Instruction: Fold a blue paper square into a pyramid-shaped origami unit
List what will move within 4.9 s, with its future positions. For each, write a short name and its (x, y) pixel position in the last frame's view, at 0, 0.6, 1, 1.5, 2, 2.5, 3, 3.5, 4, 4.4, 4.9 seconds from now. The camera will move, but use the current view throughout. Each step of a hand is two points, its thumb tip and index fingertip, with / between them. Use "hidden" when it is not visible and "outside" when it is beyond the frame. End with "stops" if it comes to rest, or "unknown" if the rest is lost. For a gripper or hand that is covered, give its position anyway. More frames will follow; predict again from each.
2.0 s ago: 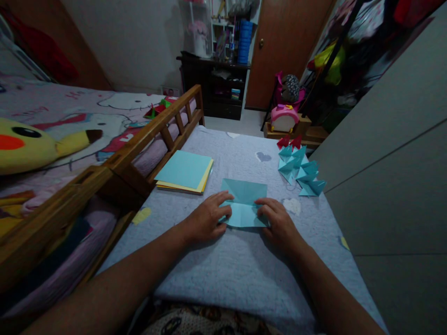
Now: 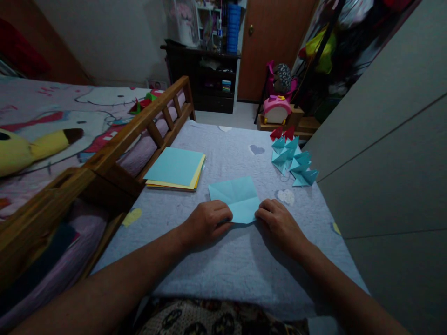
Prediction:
left hand: (232, 221)/(229, 225) (229, 210)/(224, 212) (229, 210)/(224, 211) (227, 205)/(223, 208) (228, 202)/(224, 206) (226, 202)/(224, 205) (225, 201)/(223, 203) (224, 201)/(224, 197) (227, 203)/(231, 207) (234, 221)/(237, 212) (238, 249)/(245, 216)

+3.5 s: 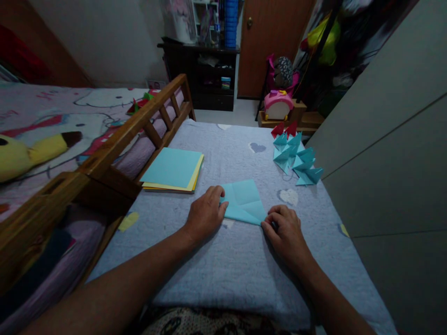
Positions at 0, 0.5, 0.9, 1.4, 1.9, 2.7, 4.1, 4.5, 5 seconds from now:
left hand: (223, 202)/(224, 199) (227, 204)/(231, 209) (234, 223)/(237, 214) (239, 253)/(245, 218) (239, 254)/(245, 218) (239, 258)/(247, 221) stops
right hand: (265, 222)/(266, 227) (265, 221)/(266, 228) (265, 221)/(266, 227) (265, 222)/(266, 227) (265, 222)/(266, 226) (276, 224)/(271, 222) (267, 226)/(265, 227) (265, 221)/(264, 225) (265, 221)/(265, 225)

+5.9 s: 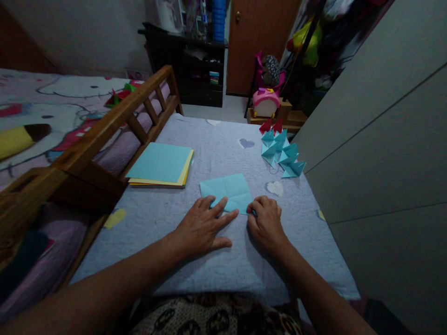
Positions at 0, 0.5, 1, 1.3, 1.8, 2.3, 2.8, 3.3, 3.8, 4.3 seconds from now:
right hand: (252, 214)/(247, 212) (246, 212)/(249, 212) (258, 213)/(258, 212) (266, 210)/(261, 210) (251, 214)/(247, 211) (258, 215)/(257, 216) (260, 213)/(257, 214) (244, 221)/(232, 218) (235, 221)/(228, 209) (232, 222)/(229, 211)

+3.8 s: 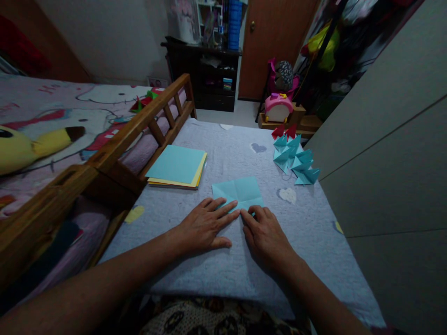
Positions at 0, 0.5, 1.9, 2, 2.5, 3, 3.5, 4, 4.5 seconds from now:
blue creased paper square: (238, 195) (238, 196) (237, 196) (237, 197) (236, 196) (237, 198) (239, 199) (242, 198) (247, 200)
left hand: (231, 246)/(240, 213) (218, 248)/(225, 213) (225, 241)/(228, 211) (223, 242)/(225, 212) (226, 244)/(231, 212) (222, 247)/(227, 215) (214, 238)/(217, 214) (238, 220)/(249, 202) (235, 207)/(238, 214)
right hand: (246, 226)/(239, 213) (243, 227)/(240, 215) (227, 238)/(226, 209) (227, 238)/(226, 209) (227, 240)/(229, 215) (246, 245)/(244, 218) (270, 245)/(265, 226) (258, 221)/(255, 213) (266, 227)/(254, 197)

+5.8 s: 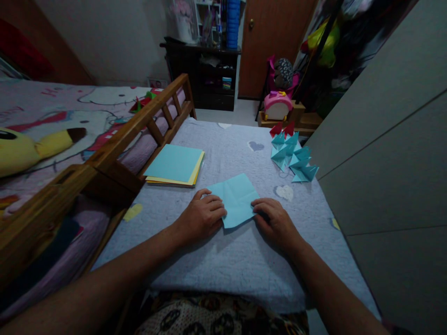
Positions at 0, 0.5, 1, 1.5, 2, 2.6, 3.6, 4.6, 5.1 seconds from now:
left hand: (222, 216)/(225, 218) (223, 221)/(226, 223) (223, 217)/(227, 219) (223, 223)/(225, 218) (229, 222)/(228, 223) (225, 212)/(217, 218) (225, 204)/(221, 210) (225, 202)/(221, 207) (224, 202)/(222, 205)
right hand: (259, 215)/(253, 214) (258, 215)/(253, 214) (261, 215)/(254, 213) (261, 216)/(255, 213) (259, 213)/(256, 214) (260, 212)/(258, 214) (265, 210)/(264, 211) stops

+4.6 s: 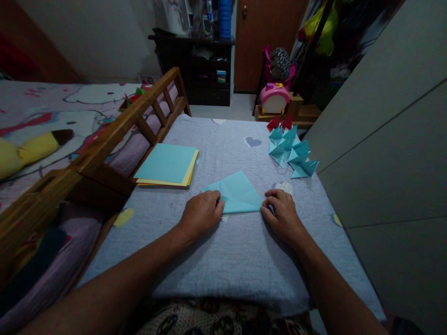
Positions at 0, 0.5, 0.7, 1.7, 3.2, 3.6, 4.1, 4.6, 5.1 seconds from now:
left hand: (221, 202)/(218, 207) (221, 202)/(218, 205) (220, 202)/(218, 205) (220, 204)/(222, 196) (230, 222)/(232, 211) (230, 224)/(233, 212) (238, 246)/(243, 213) stops

